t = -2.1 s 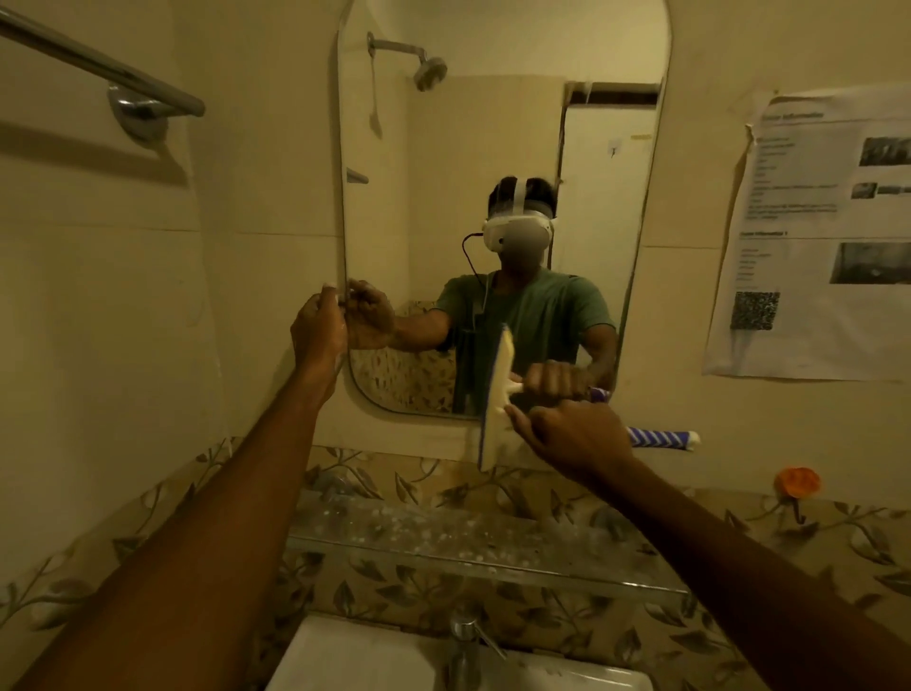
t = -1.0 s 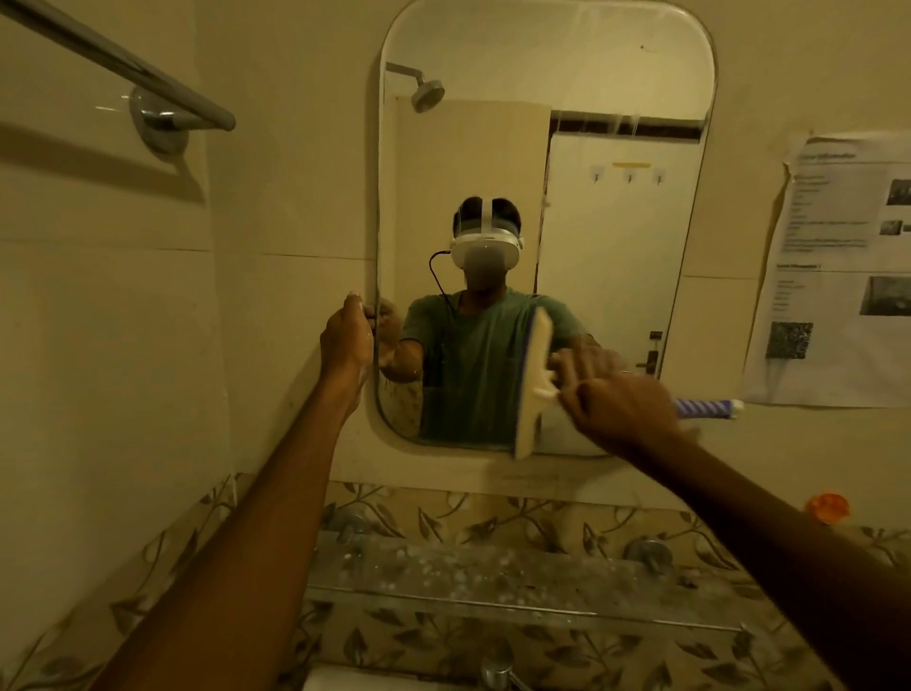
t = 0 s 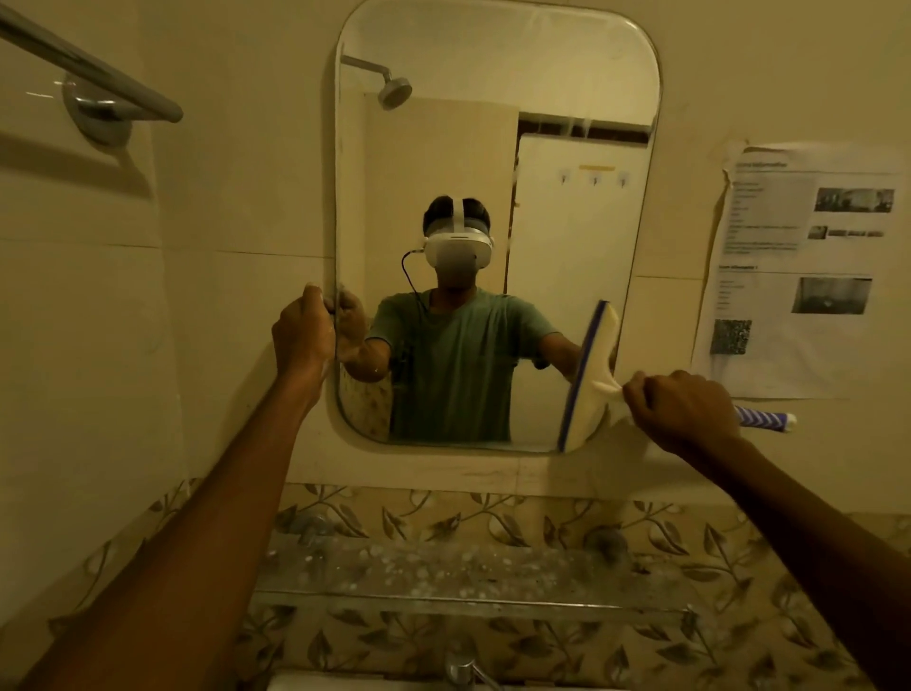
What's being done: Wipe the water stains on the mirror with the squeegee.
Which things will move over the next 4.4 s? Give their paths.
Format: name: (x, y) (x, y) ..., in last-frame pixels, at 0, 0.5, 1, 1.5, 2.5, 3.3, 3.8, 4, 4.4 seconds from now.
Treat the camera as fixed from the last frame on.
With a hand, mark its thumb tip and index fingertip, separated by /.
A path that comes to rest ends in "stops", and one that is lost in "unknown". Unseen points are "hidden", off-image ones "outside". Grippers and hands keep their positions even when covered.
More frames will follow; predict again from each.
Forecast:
white squeegee with blue striped handle: (643, 399) (411, 325) (634, 337) (514, 320) (457, 261) (453, 218) (625, 227) (578, 210) (461, 175)
left hand: (310, 287)/(340, 309) (295, 217)/(341, 252) (304, 228)/(341, 251) (304, 230)/(340, 250) (302, 173)/(342, 203) (307, 108)/(342, 133) (303, 115)/(337, 142) (309, 96)/(345, 127) (302, 89)/(344, 113)
right hand: (629, 376)/(653, 413) (369, 312)/(408, 327) (607, 311)/(634, 343) (483, 298)/(489, 307) (418, 240)/(450, 267) (410, 187)/(446, 221) (600, 212)/(626, 234) (545, 195)/(570, 213) (424, 148)/(453, 176)

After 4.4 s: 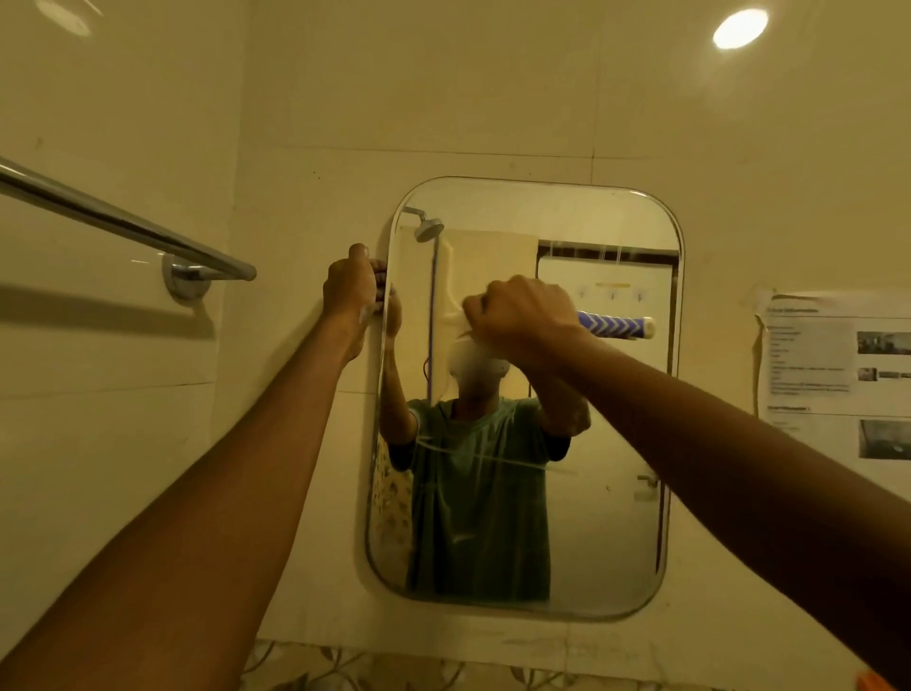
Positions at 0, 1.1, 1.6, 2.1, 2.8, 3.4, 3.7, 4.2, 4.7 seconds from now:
white squeegee with blue striped handle: (501, 322) (621, 284) (638, 272) (671, 372) (653, 431) (618, 490) (629, 452) (480, 515) (470, 521)
left hand: (360, 251)/(395, 268) (379, 226)/(403, 243) (379, 254)/(397, 283) (375, 270)/(394, 302) (373, 288)/(390, 318) (372, 287)/(385, 315) (373, 323)/(381, 354) (375, 329)/(384, 359) (376, 335)/(382, 370)
right hand: (466, 299)/(494, 323) (608, 260)/(632, 281) (650, 226)/(634, 261) (671, 313)/(640, 360) (648, 375)/(622, 414) (622, 434)/(589, 461) (651, 392)/(619, 416) (518, 482)/(485, 491) (504, 489)/(474, 494)

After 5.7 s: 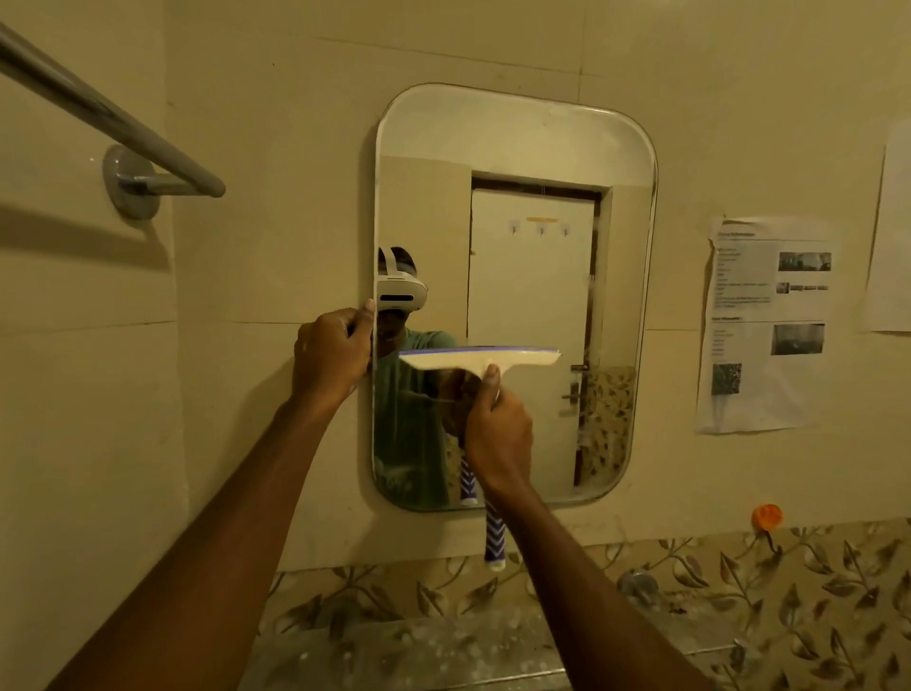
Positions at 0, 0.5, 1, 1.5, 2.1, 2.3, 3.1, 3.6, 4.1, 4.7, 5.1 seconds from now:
white squeegee with blue striped handle: (488, 410) (475, 429) (457, 489) (503, 476) (502, 494) (541, 504) (583, 484) (594, 460) (513, 485) (623, 500) (586, 411)
left hand: (372, 296)/(373, 340) (371, 308)/(373, 346) (370, 331)/(372, 365) (358, 377)/(372, 408) (358, 376)/(374, 403) (357, 381)/(378, 397) (366, 382)/(370, 391) stops
right hand: (489, 371)/(463, 396) (475, 388)/(451, 415) (436, 464)/(437, 508) (465, 474)/(482, 484) (457, 491)/(476, 494) (493, 499)/(527, 526) (544, 475)/(567, 501) (566, 440)/(566, 449) (469, 476)/(496, 512) (584, 490)/(611, 516) (554, 384)/(553, 394)

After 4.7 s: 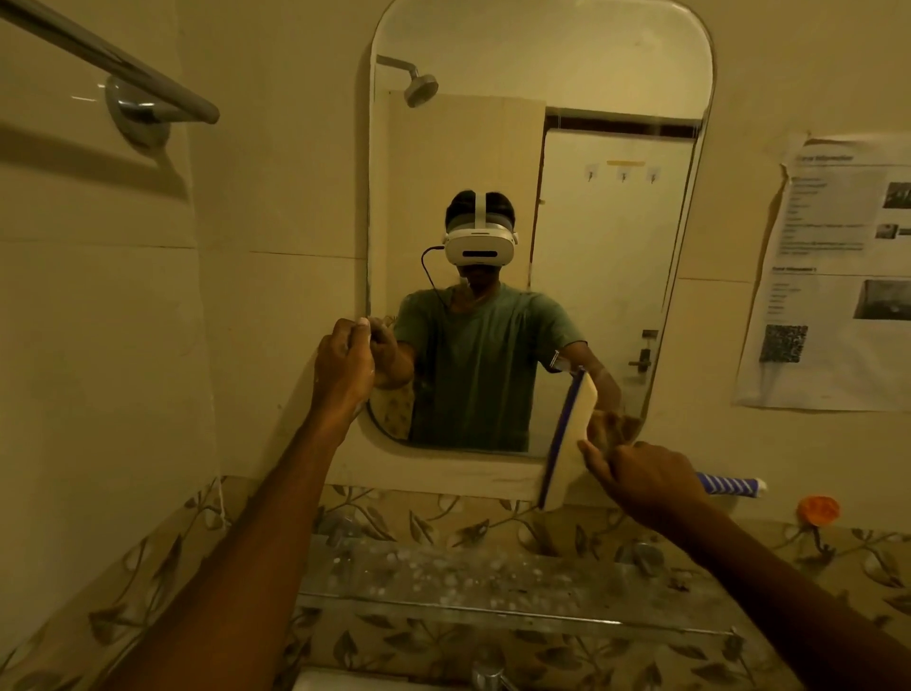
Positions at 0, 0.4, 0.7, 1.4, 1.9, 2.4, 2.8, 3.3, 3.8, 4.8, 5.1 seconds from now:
white squeegee with blue striped handle: (622, 463) (586, 363) (607, 416) (606, 430) (537, 454) (666, 465) (597, 452) (660, 424) (648, 428) (660, 450) (713, 462)
left hand: (356, 318)/(366, 326) (356, 320)/(366, 328) (352, 320)/(368, 330) (357, 332)/(358, 342) (363, 386)/(363, 396) (361, 397)/(360, 400) (413, 429)/(415, 442) (469, 394)/(441, 397) (503, 363)/(484, 361) (507, 397)/(500, 398) (528, 404)/(523, 406)
right hand: (576, 447)/(610, 478) (549, 331)/(557, 344) (591, 390)/(590, 420) (568, 404)/(588, 438) (485, 438)/(516, 473) (616, 448)/(652, 481) (548, 442)/(565, 421) (618, 398)/(642, 428) (622, 402)/(626, 434) (609, 432)/(631, 440) (662, 440)/(702, 478)

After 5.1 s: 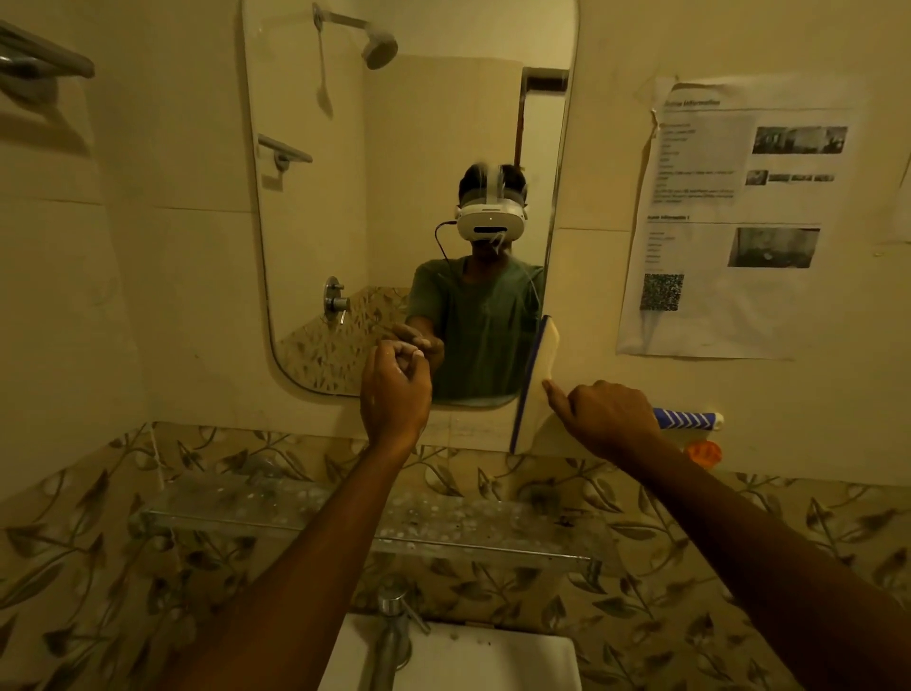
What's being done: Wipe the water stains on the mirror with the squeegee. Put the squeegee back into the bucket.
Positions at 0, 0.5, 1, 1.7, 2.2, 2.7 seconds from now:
white squeegee with blue striped handle: (591, 406) (614, 418) (676, 556) outside outside outside
left hand: (416, 352)/(413, 354) (431, 365)/(426, 365) (485, 469)/(481, 448) outside outside outside
right hand: (545, 386)/(583, 422) (579, 386)/(599, 436) (668, 490)/(667, 540) outside outside outside

